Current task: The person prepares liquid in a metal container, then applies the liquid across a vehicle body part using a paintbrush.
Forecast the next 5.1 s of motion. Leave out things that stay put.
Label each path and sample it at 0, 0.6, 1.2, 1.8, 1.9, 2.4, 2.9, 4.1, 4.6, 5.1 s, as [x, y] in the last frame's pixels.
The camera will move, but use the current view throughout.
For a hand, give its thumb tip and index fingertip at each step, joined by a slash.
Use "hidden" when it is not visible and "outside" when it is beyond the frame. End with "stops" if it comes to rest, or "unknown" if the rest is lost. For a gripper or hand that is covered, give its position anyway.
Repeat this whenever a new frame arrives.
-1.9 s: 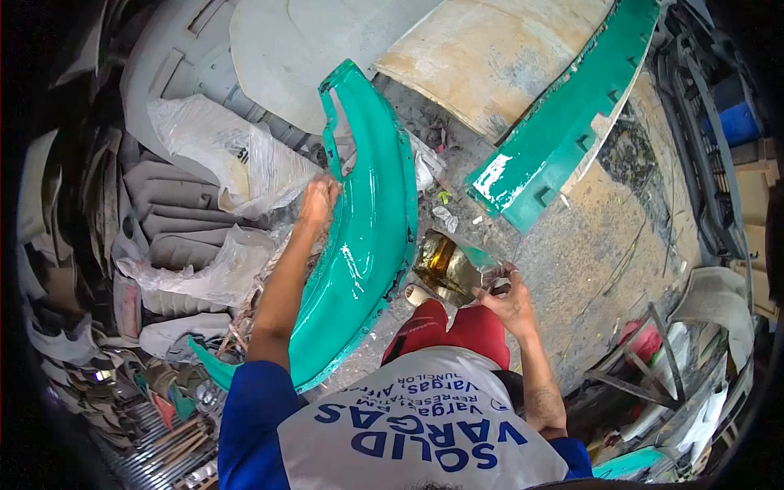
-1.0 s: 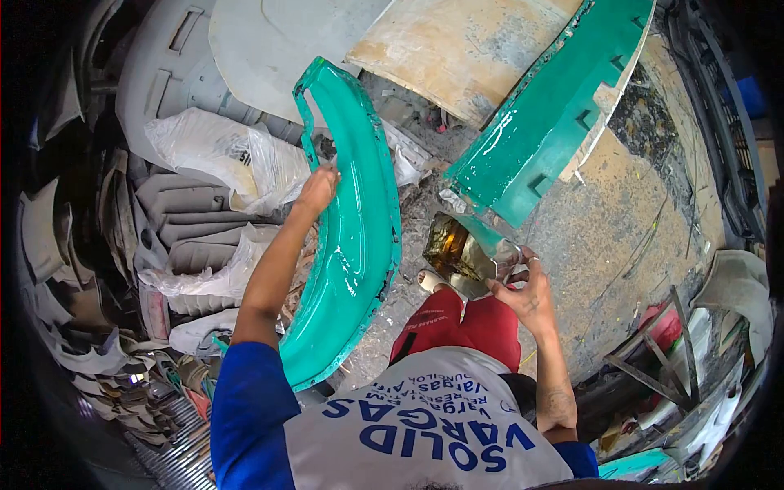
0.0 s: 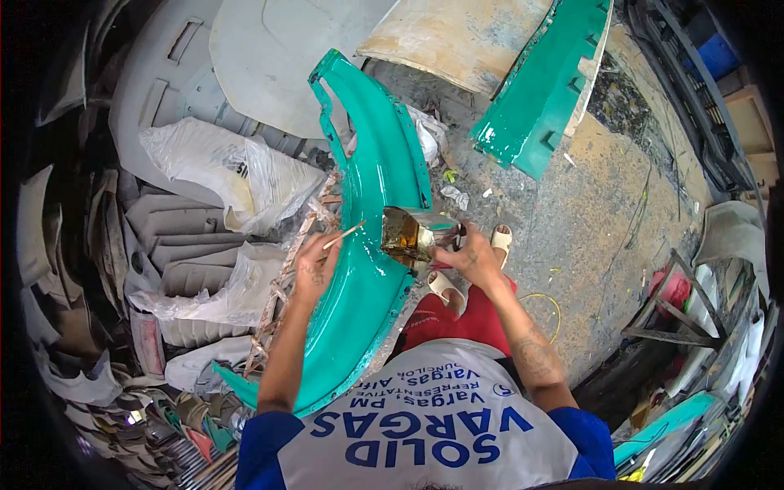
cut-open metal can: [419, 235] [377, 242] [415, 235] [456, 244] [456, 243] [460, 247] [448, 256] [457, 231] [452, 274] [435, 282]
small wooden-handled paintbrush: [344, 234] [345, 237] [337, 209] [364, 237] [369, 239] [358, 147] [362, 232] [357, 257] [360, 216] [346, 265]
left hand: [341, 245]/[344, 235] [330, 235]/[335, 239] [332, 204]/[331, 209] [358, 253]/[356, 252] [363, 245]/[359, 245] [361, 163]/[359, 162] [357, 242]/[361, 242] [356, 273]/[364, 259] [359, 230]/[363, 219] [343, 281]/[351, 270]
right hand: [435, 252]/[459, 226] [381, 252]/[411, 230] [428, 249]/[458, 229] [471, 266]/[494, 247] [472, 264]/[499, 239] [476, 268]/[500, 241] [469, 275]/[490, 250] [484, 246]/[502, 217] [473, 292]/[499, 267] [457, 304]/[488, 281]

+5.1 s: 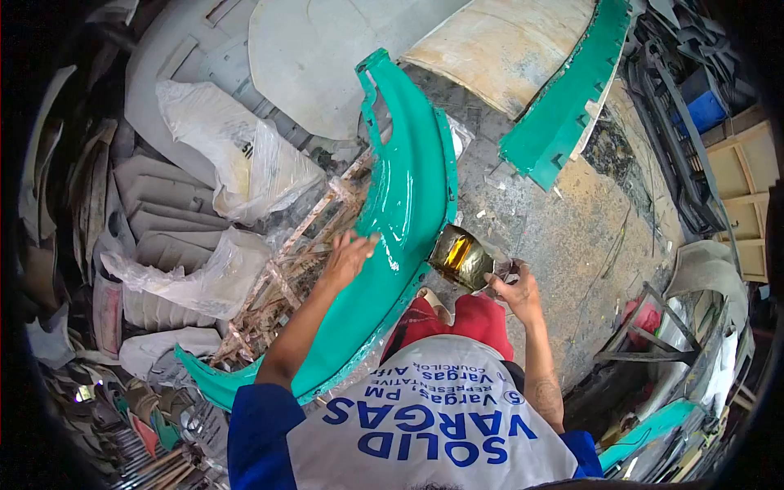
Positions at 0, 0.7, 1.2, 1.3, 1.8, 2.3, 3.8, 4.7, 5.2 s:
cut-open metal can: [467, 260] [416, 266] [408, 263] [415, 260] [457, 264] [476, 272] [485, 272] [472, 270] [461, 271]
small wooden-handled paintbrush: [371, 241] [368, 273] [360, 263] [355, 264] [371, 277] [382, 279] [394, 260] [373, 277] [368, 302]
left hand: [365, 257]/[375, 247] [364, 281]/[364, 272] [350, 269]/[352, 263] [352, 271]/[353, 265] [366, 272]/[369, 273] [380, 296]/[385, 287] [391, 266]/[394, 260] [368, 292]/[374, 281] [365, 292]/[366, 296]
right hand: [489, 277]/[512, 263] [433, 281]/[459, 259] [422, 277]/[446, 260] [430, 274]/[454, 258] [481, 285]/[501, 270] [503, 295]/[517, 279] [512, 296]/[527, 278] [499, 290]/[518, 270] [490, 290]/[507, 269]

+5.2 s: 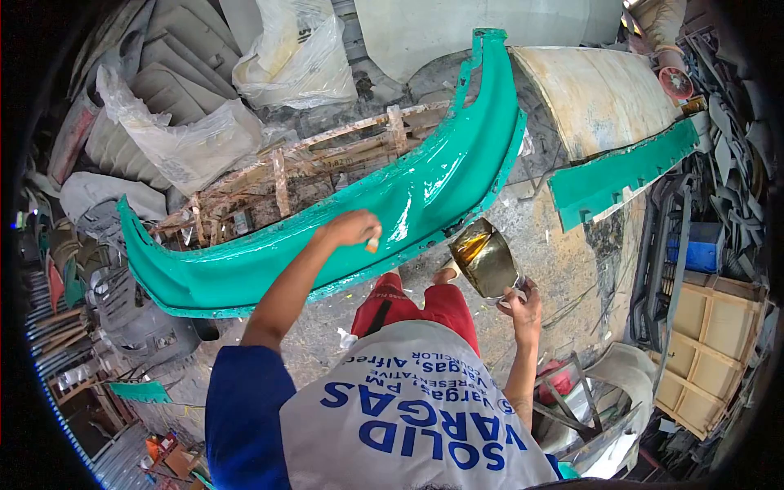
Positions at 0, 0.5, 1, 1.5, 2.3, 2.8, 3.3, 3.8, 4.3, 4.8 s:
cut-open metal can: [485, 260] [476, 257] [435, 228] [429, 206] [442, 180] [475, 159] [487, 158] [494, 161] [492, 166] [488, 167]
small wooden-handled paintbrush: [372, 243] [390, 215] [345, 243] [411, 220] [393, 208] [356, 216] [408, 186] [356, 218] [382, 195] [375, 213]
left hand: [374, 232]/[373, 236] [376, 230]/[389, 220] [341, 250]/[344, 241] [415, 222]/[414, 213] [393, 223]/[388, 220] [363, 224]/[364, 228] [415, 191]/[417, 197] [365, 222]/[363, 228] [380, 203]/[370, 204] [371, 212]/[359, 212]
right hand: [508, 290]/[522, 278] [499, 285]/[516, 273] [460, 243]/[475, 231] [450, 214]/[458, 185] [468, 176]/[473, 167] [508, 159]/[509, 148] [524, 160]/[525, 151] [526, 165]/[528, 150] [527, 167]/[526, 158] [525, 169]/[524, 158]

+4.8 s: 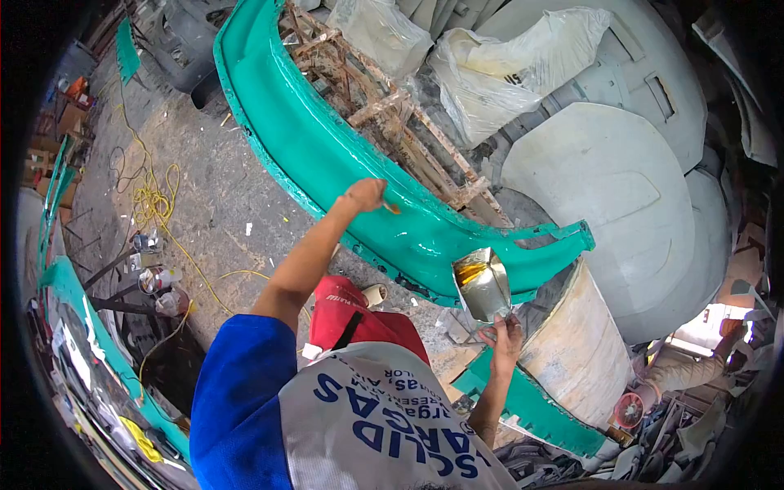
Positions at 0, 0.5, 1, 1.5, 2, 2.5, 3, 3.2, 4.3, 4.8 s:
cut-open metal can: [481, 285] [476, 278] [457, 267] [401, 221] [419, 224] [460, 259] [461, 265] [459, 268] [449, 272] [430, 263]
small wooden-handled paintbrush: [388, 206] [366, 201] [366, 194] [385, 207] [366, 169] [379, 183] [345, 159] [355, 171] [391, 202] [323, 135]
left hand: [388, 201]/[382, 191] [364, 196]/[363, 184] [358, 194]/[356, 183] [367, 211]/[372, 203] [357, 165]/[349, 165] [374, 191]/[373, 198] [345, 163]/[340, 169] [350, 178]/[345, 180] [388, 214]/[388, 199] [314, 132]/[314, 135]
right hand: [499, 317]/[504, 312] [492, 311]/[501, 306] [473, 295]/[487, 289] [405, 238]/[432, 240] [425, 247]/[445, 252] [472, 288]/[487, 289] [478, 297]/[491, 294] [475, 300]/[489, 295] [457, 306]/[473, 308] [438, 295]/[454, 301]

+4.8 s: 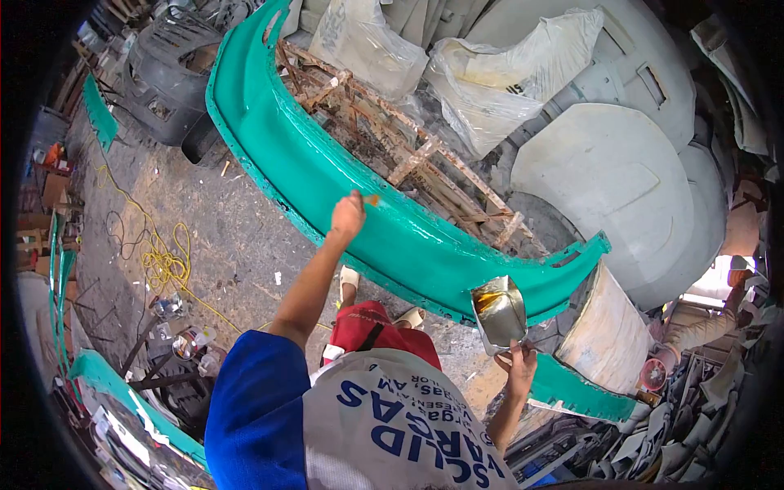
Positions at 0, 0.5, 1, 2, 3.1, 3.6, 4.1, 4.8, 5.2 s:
cut-open metal can: [500, 315] [489, 309] [479, 313] [458, 300] [463, 344] [442, 338] [391, 292] [347, 256] [351, 265]
small wooden-handled paintbrush: [368, 200] [372, 212] [364, 218] [339, 198] [323, 212] [299, 198] [300, 192] [337, 244] [323, 203]
left hand: [358, 199]/[357, 201] [362, 212]/[364, 211] [365, 221]/[365, 219] [335, 205]/[346, 199] [325, 208]/[324, 212] [298, 185]/[298, 186] [302, 181]/[298, 181] [330, 233]/[340, 241] [322, 192]/[322, 196]
right hand: [514, 343]/[521, 339] [504, 339]/[511, 337] [490, 345]/[500, 341] [470, 334]/[485, 329] [471, 376]/[483, 369] [447, 368]/[461, 364] [392, 329]/[412, 332] [340, 277]/[370, 287] [344, 290]/[375, 302]

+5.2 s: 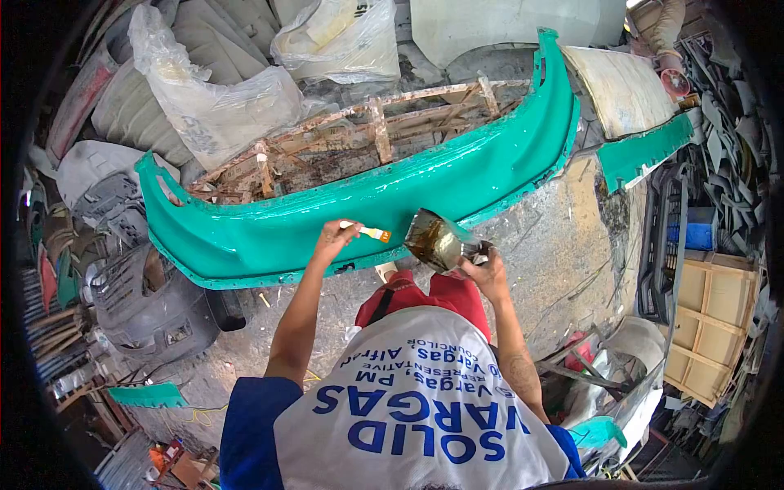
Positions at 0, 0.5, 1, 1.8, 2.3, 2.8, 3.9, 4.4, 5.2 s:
cut-open metal can: [440, 241] [491, 256] [492, 258] [502, 252] [532, 241] [545, 216] [429, 229] [424, 233] [402, 238]
small wooden-handled paintbrush: [369, 232] [375, 221] [359, 198] [372, 247] [464, 162] [455, 171] [250, 227] [277, 229] [217, 256]
left hand: [359, 227]/[361, 228] [371, 231]/[376, 225] [357, 199]/[361, 196] [361, 250]/[373, 246] [462, 168]/[462, 162] [448, 182]/[455, 175] [242, 228]/[244, 227] [282, 234]/[283, 225] [220, 261]/[217, 251]
right hand: [457, 261]/[481, 243] [509, 282]/[523, 276] [511, 284]/[524, 278] [521, 277]/[534, 272] [552, 264]/[561, 259] [571, 234]/[574, 223] [461, 251]/[476, 233] [454, 256]/[471, 237] [431, 259]/[451, 239]

